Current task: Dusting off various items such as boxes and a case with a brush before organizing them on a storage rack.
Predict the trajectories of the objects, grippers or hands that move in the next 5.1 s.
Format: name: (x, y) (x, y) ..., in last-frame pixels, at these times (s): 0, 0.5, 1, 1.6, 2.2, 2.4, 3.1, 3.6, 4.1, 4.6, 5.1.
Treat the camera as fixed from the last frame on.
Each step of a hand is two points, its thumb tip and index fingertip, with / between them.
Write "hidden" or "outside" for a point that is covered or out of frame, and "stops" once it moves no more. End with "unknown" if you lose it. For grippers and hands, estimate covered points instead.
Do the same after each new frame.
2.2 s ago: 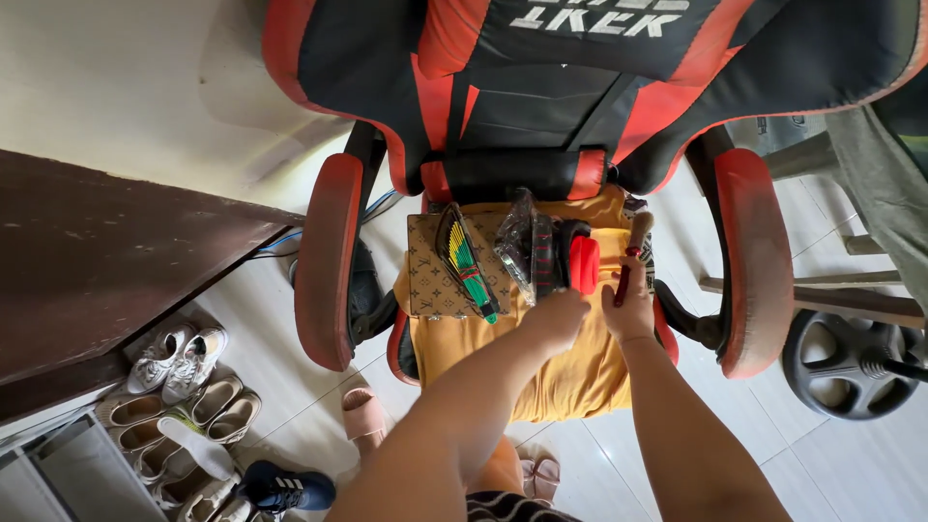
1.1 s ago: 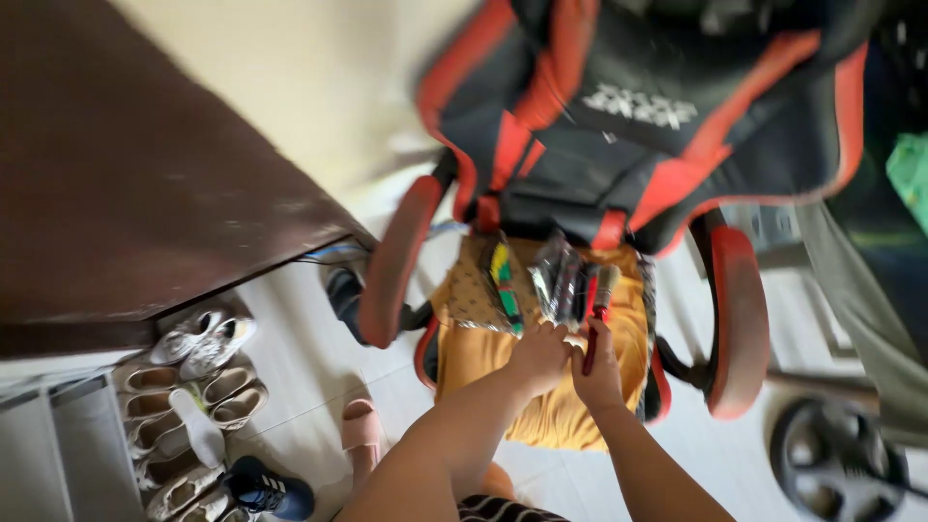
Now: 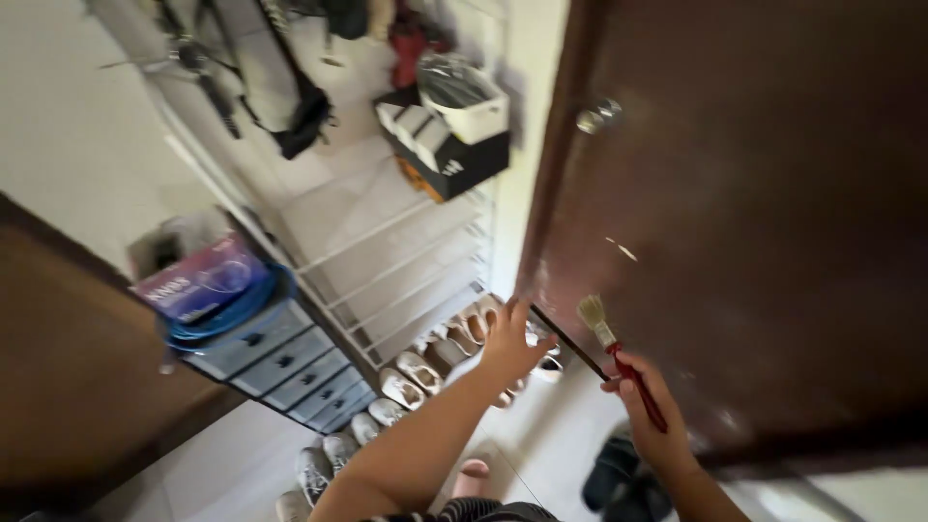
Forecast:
red-handled paintbrush: (619, 357) (532, 251) (559, 182) (545, 182) (518, 267) (512, 272) (500, 283) (516, 285) (520, 282) (523, 281) (522, 263)
open white cardboard mask box: (476, 113) (476, 113) (463, 117) (490, 166) (477, 244) (477, 248) (450, 252) (463, 250) (469, 241) (483, 249) (485, 240)
plastic-wrapped stack of black and green face masks: (452, 83) (452, 83) (444, 89) (484, 131) (467, 218) (469, 218) (457, 219) (474, 216) (478, 213) (473, 220) (465, 216)
left hand: (553, 343)/(529, 299) (480, 188)/(447, 139) (461, 144)/(449, 126) (474, 200)/(464, 194) (462, 224)/(436, 227) (466, 242)/(446, 231) (463, 265)/(447, 232) (478, 266)/(467, 226) (469, 260)/(477, 240) (463, 233)/(450, 221) (435, 195)/(440, 203)
right hand: (625, 387)/(620, 362) (532, 273)/(531, 258) (568, 193)/(558, 187) (526, 175)/(524, 166) (497, 268)/(510, 251) (489, 276)/(508, 263) (481, 289)/(496, 274) (496, 286)/(509, 270) (501, 282)/(516, 264) (503, 282)/(518, 266) (502, 265)/(517, 249)

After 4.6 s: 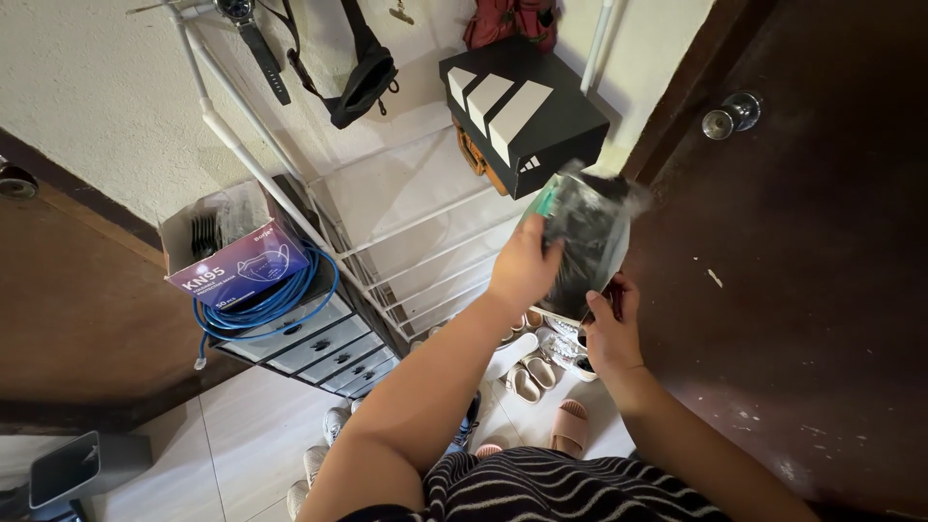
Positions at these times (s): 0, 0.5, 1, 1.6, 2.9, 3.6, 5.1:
red-handled paintbrush: (616, 299) (622, 281) (624, 269) (631, 263) (622, 284) hidden (661, 230)
open white cardboard mask box: (577, 258) (577, 244) (566, 246) (570, 243) (583, 247) (581, 224) (602, 211)
plastic-wrapped stack of black and green face masks: (584, 236) (566, 222) (566, 231) (563, 235) (594, 225) (644, 222) (514, 229)
left hand: (563, 244)/(547, 226) (530, 188)/(530, 194) (538, 167)/(543, 165) (503, 161)/(512, 163) (597, 246)/(560, 224) (625, 293)/(599, 210) (521, 228)/(516, 219)
right hand: (593, 296)/(611, 278) (597, 280)/(616, 260) (590, 287)/(615, 260) (593, 284)/(622, 256) (595, 289)/(622, 257) (611, 280)/(626, 257) (600, 269)/(634, 233)

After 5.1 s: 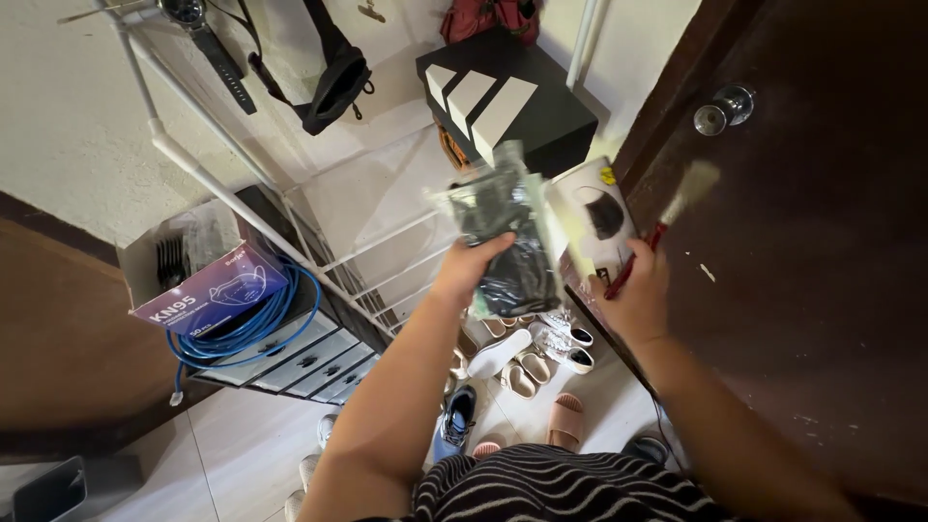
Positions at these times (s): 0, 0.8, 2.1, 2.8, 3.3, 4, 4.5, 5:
red-handled paintbrush: (655, 235) (730, 49) (762, 156) (621, 248) (740, 249) (712, 338) (742, 374) (751, 379)
open white cardboard mask box: (594, 218) (699, 62) (671, 135) (567, 234) (603, 268) (687, 339) (714, 365) (720, 381)
plastic-wrapped stack of black and green face masks: (505, 239) (544, 218) (530, 232) (586, 343) (581, 351) (628, 395) (658, 426) (660, 439)
left hand: (512, 239)/(506, 228) (538, 210)/(551, 216) (524, 225)/(537, 228) (557, 361)/(566, 312) (549, 341)/(571, 322) (611, 364)/(634, 367) (639, 394)/(654, 393) (642, 404)/(659, 407)
right hand: (595, 277)/(628, 240) (695, 116)/(687, 93) (722, 171)/(739, 131) (603, 247)/(604, 237) (736, 244)/(726, 250) (699, 336)/(692, 332) (729, 370)/(720, 364) (734, 375)/(729, 375)

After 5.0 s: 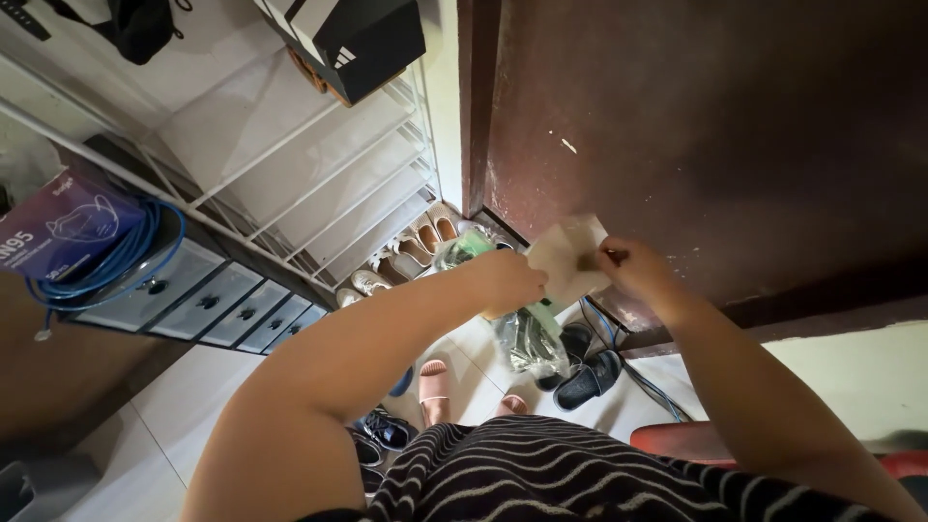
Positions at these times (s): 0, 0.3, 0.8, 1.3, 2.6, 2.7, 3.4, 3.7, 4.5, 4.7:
red-handled paintbrush: (609, 257) (605, 248) (695, 215) (526, 205) (475, 185) (474, 185) (453, 178) (460, 171) (443, 170) (429, 166)
open white cardboard mask box: (567, 261) (559, 255) (507, 178) (486, 165) (404, 170) (398, 168) (410, 216) (412, 207) (392, 200) (374, 191)
plastic-wrapped stack of black and green face masks: (522, 328) (529, 334) (430, 242) (420, 213) (380, 262) (375, 255) (357, 134) (383, 167) (372, 195) (369, 185)
left hand: (502, 299)/(519, 299) (494, 313)/(520, 298) (412, 233)/(442, 221) (404, 212)/(435, 205) (352, 275)/(364, 239) (342, 274)/(356, 233) (355, 156)/(337, 124) (379, 178)/(342, 146) (341, 172)/(320, 125) (290, 183)/(242, 167)
right hand: (594, 257)/(592, 259) (605, 239)/(597, 245) (713, 210)/(705, 212) (536, 238)/(532, 217) (449, 185)/(452, 182) (449, 192)/(452, 178) (442, 186)/(447, 173) (449, 183)/(451, 167) (432, 179)/(434, 166) (418, 176)/(423, 159)

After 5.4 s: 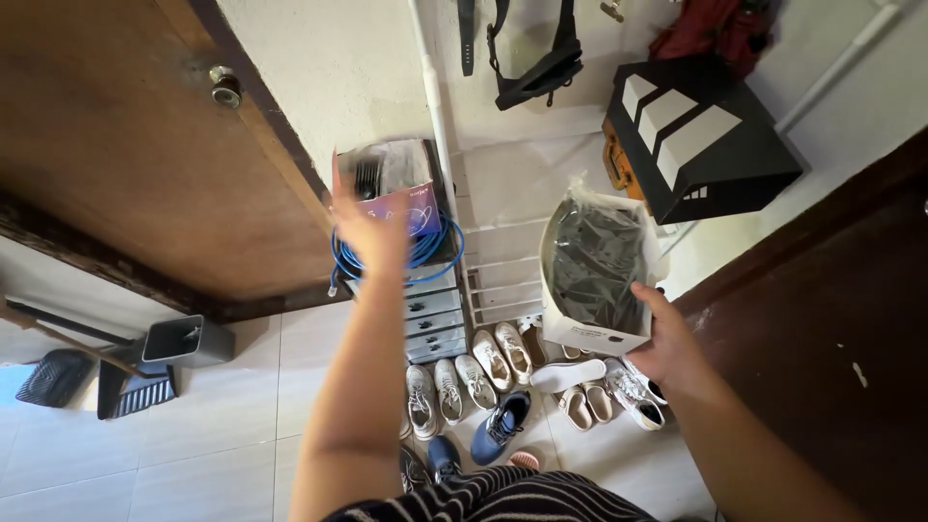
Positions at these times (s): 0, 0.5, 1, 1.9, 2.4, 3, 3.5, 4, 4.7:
open white cardboard mask box: (597, 283) (606, 289) (623, 302) outside outside outside outside outside outside
plastic-wrapped stack of black and green face masks: (596, 264) (605, 275) (624, 286) outside outside outside outside outside outside
purple KN95 box: (392, 188) (385, 190) (382, 180) (764, 451) outside outside outside outside hidden
left hand: (411, 195)/(348, 179) (334, 196)/(344, 204) (330, 197)/(339, 197) (696, 363)/(691, 356) outside outside outside outside outside
right hand: (636, 286)/(608, 277) (647, 299)/(625, 291) (667, 314)/(646, 301) outside outside outside outside outside outside

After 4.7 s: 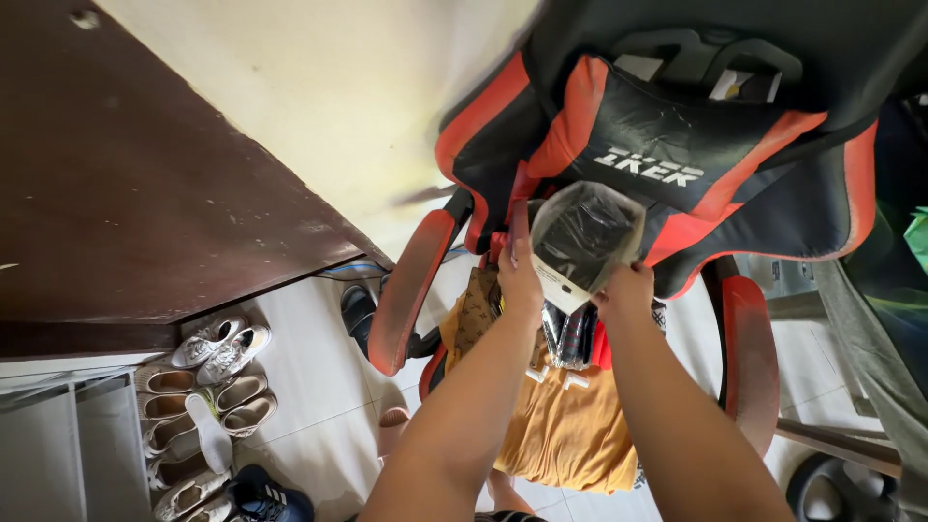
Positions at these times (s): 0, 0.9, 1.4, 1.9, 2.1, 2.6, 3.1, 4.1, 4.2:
red-handled paintbrush: hidden hidden (336, 355) outside outside outside outside outside outside
open white cardboard mask box: (584, 246) (565, 223) hidden hidden hidden hidden hidden hidden hidden
plastic-wrapped stack of black and green face masks: (584, 232) (564, 211) hidden hidden hidden hidden hidden hidden hidden
left hand: (522, 240)/(506, 241) (490, 231)/(462, 221) (260, 385)/(253, 367) outside outside outside outside outside outside
right hand: (615, 265)/(628, 256) (530, 263)/(529, 262) (350, 337)/(330, 340) (33, 507)/(27, 512) outside outside outside outside outside

